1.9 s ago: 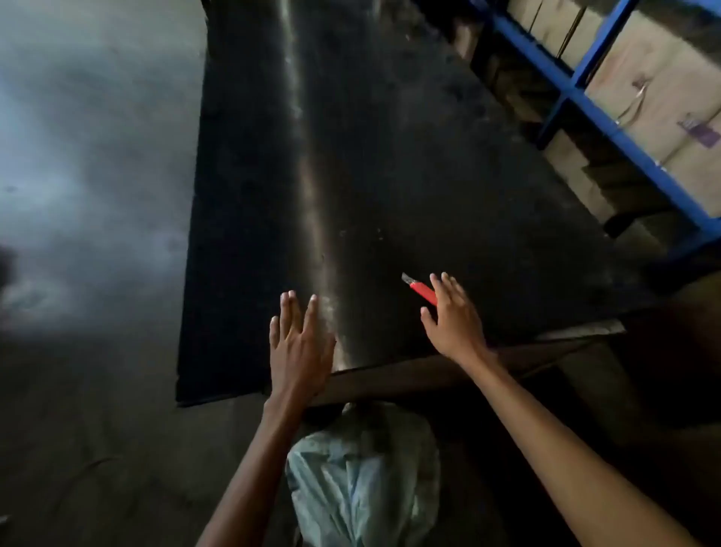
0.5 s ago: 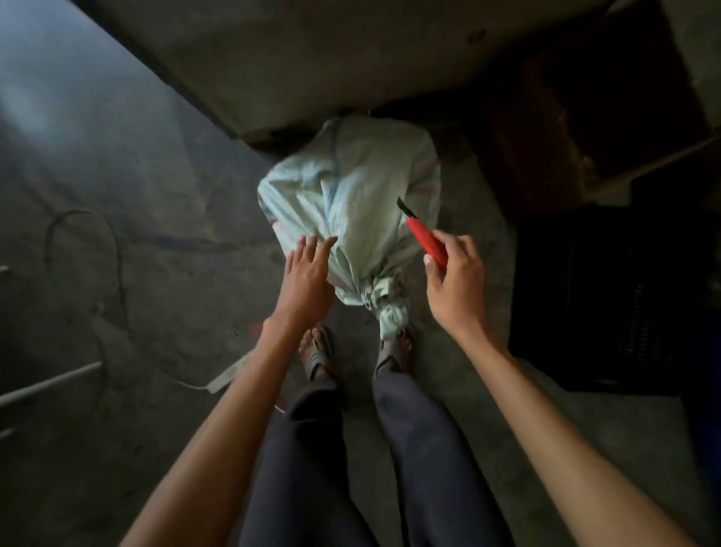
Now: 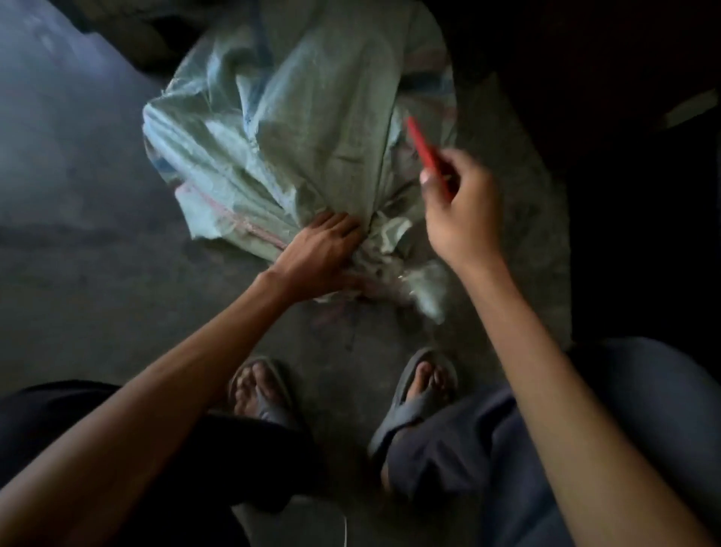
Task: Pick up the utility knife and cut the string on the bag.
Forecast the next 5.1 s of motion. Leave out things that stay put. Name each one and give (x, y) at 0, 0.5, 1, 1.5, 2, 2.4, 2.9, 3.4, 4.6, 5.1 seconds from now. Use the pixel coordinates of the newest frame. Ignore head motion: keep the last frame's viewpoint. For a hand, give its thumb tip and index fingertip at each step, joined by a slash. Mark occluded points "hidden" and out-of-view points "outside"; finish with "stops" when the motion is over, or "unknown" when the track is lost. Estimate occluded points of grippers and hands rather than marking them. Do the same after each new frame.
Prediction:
red utility knife: (424, 151) outside (404, 71) (394, 143) (357, 120) (339, 131) (344, 157) (357, 155) (346, 136) outside
pale green woven sack: (312, 141) (337, 151) (324, 167) (313, 153) (307, 157) (305, 154) (309, 164) (311, 166) (313, 181) (333, 189)
left hand: (371, 282)/(356, 237) outside (177, 46)/(258, 33) (164, 15)/(203, 31) (148, 20)/(186, 44) (147, 7)/(177, 30) (169, 17)/(185, 44) (188, 16)/(197, 60) (213, 20)/(218, 105) (326, 121)/(301, 186)
right hand: (425, 175)/(426, 162) (595, 4)/outside (388, 125)/(397, 46) (364, 186)/(372, 117) (328, 162)/(328, 98) (303, 182)/(315, 115) (313, 212)/(322, 137) (325, 202)/(340, 137) (331, 169)/(356, 136) outside

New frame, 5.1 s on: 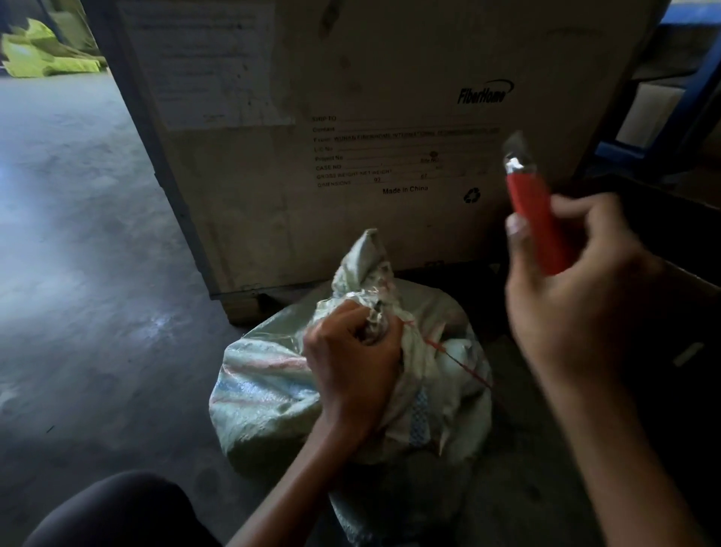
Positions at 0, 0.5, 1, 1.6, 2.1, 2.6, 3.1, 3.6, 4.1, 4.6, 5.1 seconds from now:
red utility knife: (534, 212) (493, 271) (446, 262) (435, 247) (458, 282) (463, 305) (465, 302) (470, 299) (468, 292) (465, 314) (470, 325)
pale green woven sack: (377, 400) (373, 387) (354, 387) (353, 380) (362, 376) (368, 394) (368, 397) (365, 397) (367, 398) (366, 407) (367, 412)
left hand: (387, 312)/(368, 350) (346, 258)/(347, 265) (315, 269)/(308, 270) (349, 276)/(347, 270) (354, 281)/(352, 274) (361, 277)/(353, 299) (373, 270)/(336, 313) (373, 272)/(351, 303) (350, 273)/(347, 309) (361, 273)/(351, 304) (369, 278)/(354, 309)
right hand: (511, 221)/(540, 215) (433, 271)/(454, 291) (380, 288)/(401, 281) (415, 254)/(420, 254) (434, 288)/(438, 255) (439, 309)/(442, 280) (444, 301)/(448, 276) (451, 298)/(458, 278) (447, 289)/(455, 271) (434, 319)/(444, 292) (443, 332)/(451, 300)

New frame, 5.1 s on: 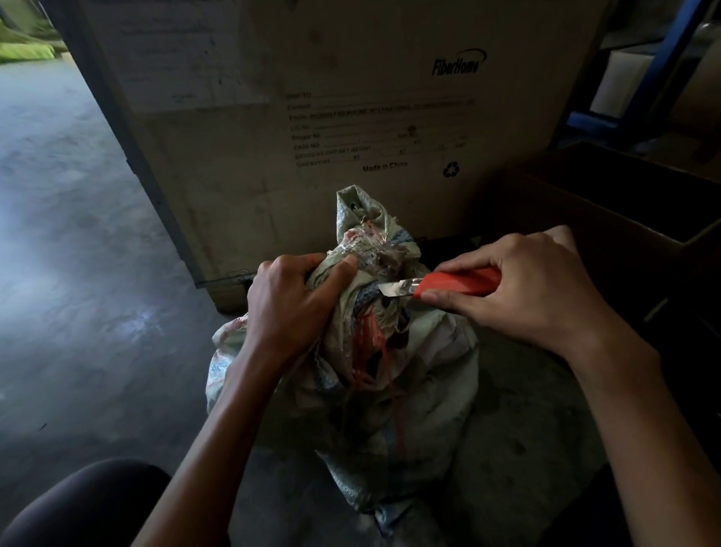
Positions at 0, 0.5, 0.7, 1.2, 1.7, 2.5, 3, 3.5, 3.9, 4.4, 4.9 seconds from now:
red utility knife: (448, 284) (444, 274) (440, 273) (453, 275) (454, 289) (450, 287) (465, 267) (438, 244) (459, 252) (442, 281) (447, 280)
left hand: (351, 247)/(338, 281) (354, 246)/(339, 276) (355, 247)/(330, 283) (352, 247)/(329, 291) (361, 259)/(317, 309) (356, 262)/(308, 310) (364, 273)/(331, 313) (334, 270)/(354, 304) (326, 256)/(330, 283) (342, 253)/(335, 276) (357, 266)/(343, 286)
right hand: (422, 291)/(431, 264) (416, 275)/(427, 254) (410, 270)/(426, 252) (429, 278)/(432, 259) (427, 300)/(428, 272) (427, 291)/(434, 275) (432, 259)/(446, 271) (390, 270)/(407, 261) (423, 237)/(438, 257) (409, 272)/(433, 285) (408, 275)/(439, 275)

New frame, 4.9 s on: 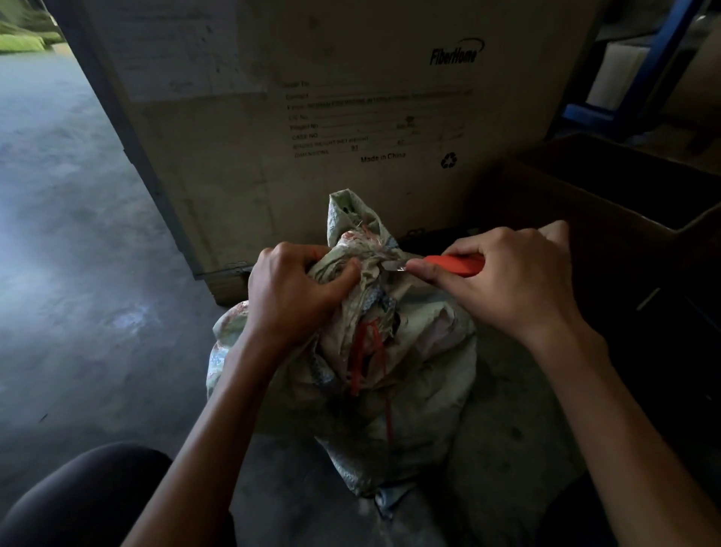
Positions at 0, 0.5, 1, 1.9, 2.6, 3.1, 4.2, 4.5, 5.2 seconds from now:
red utility knife: (446, 264) (483, 248) (433, 272) (425, 236) (457, 272) (468, 284) (441, 281) (437, 285) (443, 252)
pale green woven sack: (356, 361) (356, 355) (351, 355) (345, 356) (351, 359) (354, 371) (341, 368) (343, 368) (346, 361)
left hand: (358, 251)/(344, 271) (338, 247)/(327, 280) (307, 225)/(308, 276) (341, 243)/(355, 280) (363, 241)/(308, 293) (376, 254)/(315, 304) (348, 242)/(296, 303) (350, 241)/(300, 301) (322, 228)/(312, 296)
right hand: (409, 257)/(438, 260) (454, 227)/(464, 253) (402, 264)/(423, 270) (382, 255)/(384, 255) (427, 247)/(449, 284) (417, 272)/(444, 304) (397, 268)/(445, 309) (390, 277)/(436, 307) (427, 234)/(441, 287)

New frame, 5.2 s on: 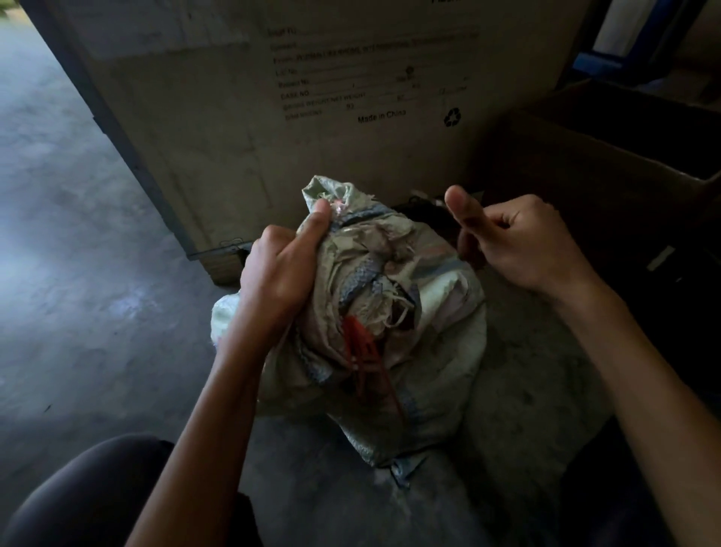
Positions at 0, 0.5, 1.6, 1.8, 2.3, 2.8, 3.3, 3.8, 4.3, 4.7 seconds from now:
red utility knife: (464, 214) (434, 197) (446, 241) (447, 244) (451, 245) (506, 206) (438, 192) (433, 205) (466, 178) (410, 212)
pale green woven sack: (360, 338) (361, 328) (367, 328) (368, 328) (370, 331) (361, 324) (352, 321) (352, 331) (353, 325) (358, 320)
left hand: (326, 193)/(319, 270) (346, 221)/(366, 254) (355, 205)/(321, 262) (359, 209)/(317, 268) (366, 219)/(322, 268) (337, 208)/(312, 264) (341, 199)/(363, 235) (342, 249)/(349, 266) (309, 199)/(342, 225) (314, 190)/(345, 181)
right hand: (449, 193)/(460, 254) (380, 230)/(381, 218) (409, 245)/(437, 249) (406, 249)/(437, 253) (409, 252)/(441, 252) (474, 194)/(489, 227) (372, 229)/(375, 213) (384, 248)/(380, 235) (397, 204)/(426, 211) (357, 243)/(361, 245)

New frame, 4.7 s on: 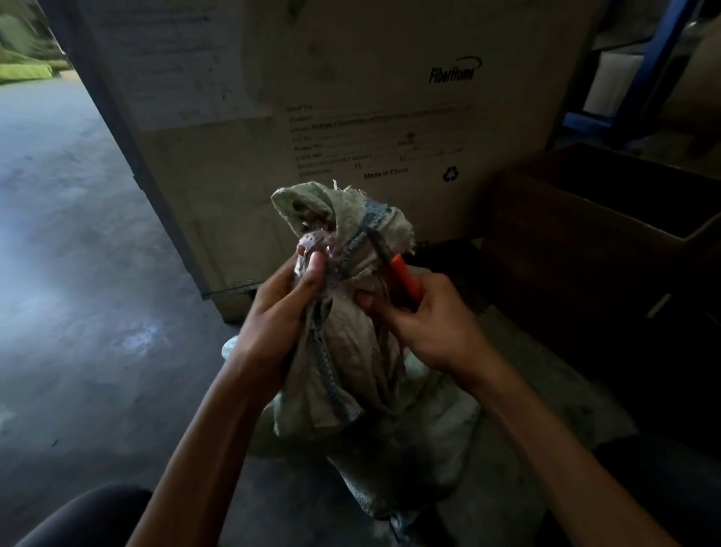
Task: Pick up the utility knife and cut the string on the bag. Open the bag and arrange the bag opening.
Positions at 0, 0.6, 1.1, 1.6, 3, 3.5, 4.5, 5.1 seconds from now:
red utility knife: (401, 273) (451, 257) (394, 220) (459, 303) (493, 504) stops
pale green woven sack: (355, 367) (344, 365) (338, 369) (353, 383) (373, 374) (370, 363) (364, 389) (378, 360)
left hand: (319, 253)/(346, 244) (238, 234)/(279, 260) (279, 246)/(278, 266) (332, 251)/(310, 258) (330, 266)/(334, 246) (335, 295)/(309, 290) (327, 313)/(327, 307) (323, 344)/(319, 271)
right hand: (356, 296)/(360, 297) (408, 287)/(403, 293) (397, 257)/(408, 232) (447, 316)/(468, 298) (422, 235)/(408, 301) (424, 202)/(413, 187) (370, 285)/(369, 265) (446, 213)/(447, 211)

